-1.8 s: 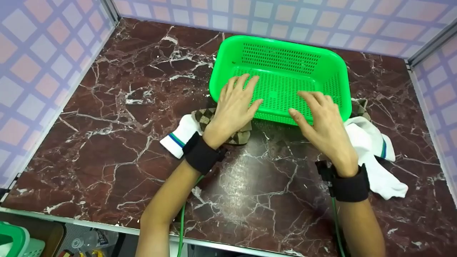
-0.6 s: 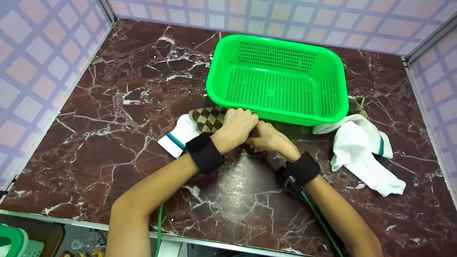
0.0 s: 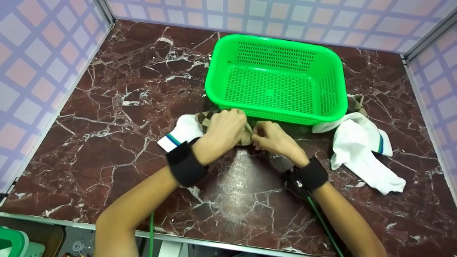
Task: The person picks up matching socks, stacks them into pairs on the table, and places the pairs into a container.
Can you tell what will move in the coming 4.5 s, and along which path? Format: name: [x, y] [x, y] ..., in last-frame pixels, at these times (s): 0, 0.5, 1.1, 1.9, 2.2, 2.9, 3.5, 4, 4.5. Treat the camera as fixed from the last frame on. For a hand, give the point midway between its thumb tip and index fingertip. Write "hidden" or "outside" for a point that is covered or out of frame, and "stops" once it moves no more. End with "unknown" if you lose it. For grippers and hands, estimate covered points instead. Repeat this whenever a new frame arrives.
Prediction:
brown argyle sock: [244, 133] [250, 133] [271, 152] [278, 170] [276, 177] [270, 183] stops
left hand: [235, 120] [211, 122] [217, 140] [217, 161] [214, 162] [217, 156] stops
right hand: [251, 135] [288, 137] [327, 163] [335, 181] [338, 181] [339, 181] [326, 173] [316, 170] [317, 174]

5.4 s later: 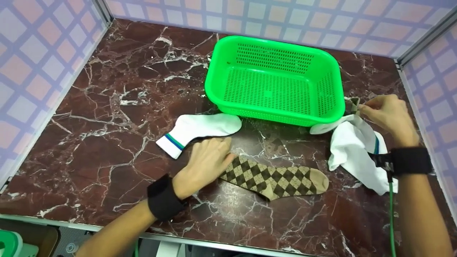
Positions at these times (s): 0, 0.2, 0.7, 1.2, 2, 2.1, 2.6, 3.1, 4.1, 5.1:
brown argyle sock: [353, 106] [352, 106] [371, 98] [343, 101] [293, 138] [291, 138] [299, 150] [308, 148] [291, 155] [275, 180]
left hand: [227, 151] [237, 153] [254, 151] [274, 128] [268, 95] [267, 87] [300, 101] [310, 143] [231, 130] [227, 149]
right hand: [357, 106] [352, 108] [383, 89] [367, 93] [316, 140] [312, 144] [312, 134] [334, 115] [357, 157] [318, 168]

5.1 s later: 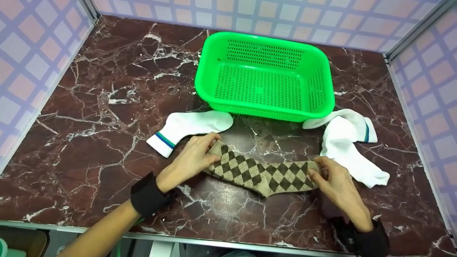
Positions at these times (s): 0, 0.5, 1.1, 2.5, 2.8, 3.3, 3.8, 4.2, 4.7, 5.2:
brown argyle sock: [266, 176] [264, 176] [264, 177] [272, 78] [269, 85] [262, 89] stops
left hand: [219, 146] [214, 150] [218, 156] [219, 53] [223, 55] [221, 64] [224, 64] [229, 67] [224, 95] [183, 129]
right hand: [309, 163] [307, 162] [304, 164] [319, 64] [306, 69] [299, 78] [296, 80] [302, 76] [331, 113] [313, 142]

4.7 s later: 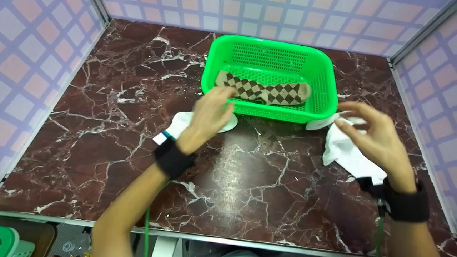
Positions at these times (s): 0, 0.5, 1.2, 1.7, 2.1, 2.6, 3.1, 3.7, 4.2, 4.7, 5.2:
white sock with blue-green stripe: [181, 124] [181, 124] [218, 127] [254, 151] [260, 163] [270, 169] stops
left hand: [229, 94] [188, 128] [186, 131] [214, 133] [230, 139] [235, 147] [238, 151] [234, 148] stops
right hand: [334, 113] [317, 142] [291, 159] [276, 161] [275, 175] [302, 161] [297, 156] [296, 157] [297, 156] [299, 152] [360, 115]

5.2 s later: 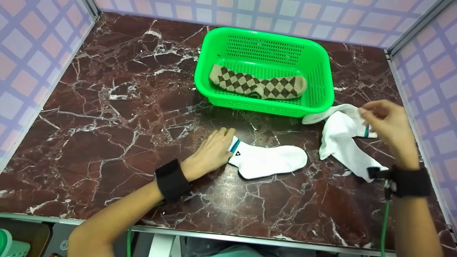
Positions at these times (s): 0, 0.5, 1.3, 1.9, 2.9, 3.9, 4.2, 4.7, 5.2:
white sock with blue-green stripe: [351, 113] [350, 113] [351, 118] [376, 118] [339, 119] [277, 142] [271, 143] [272, 158] [267, 159]
left hand: [229, 142] [228, 141] [239, 128] [289, 127] [329, 116] [277, 92] [245, 104] [232, 137] [229, 137]
right hand: [356, 108] [369, 110] [373, 114] [410, 101] [339, 123] [295, 163] [315, 151] [309, 137] [297, 139]

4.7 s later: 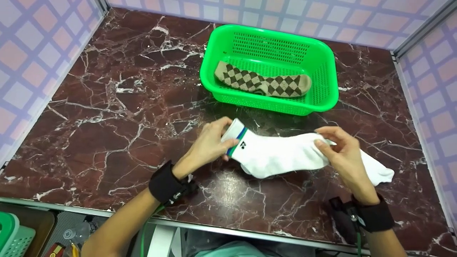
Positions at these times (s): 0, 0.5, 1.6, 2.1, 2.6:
white sock with blue-green stripe: [274, 153] [269, 155] [265, 160] [276, 154] [289, 71]
left hand: [235, 132] [232, 133] [233, 145] [238, 132] [244, 46]
right hand: [312, 134] [300, 137] [285, 155] [306, 154] [332, 61]

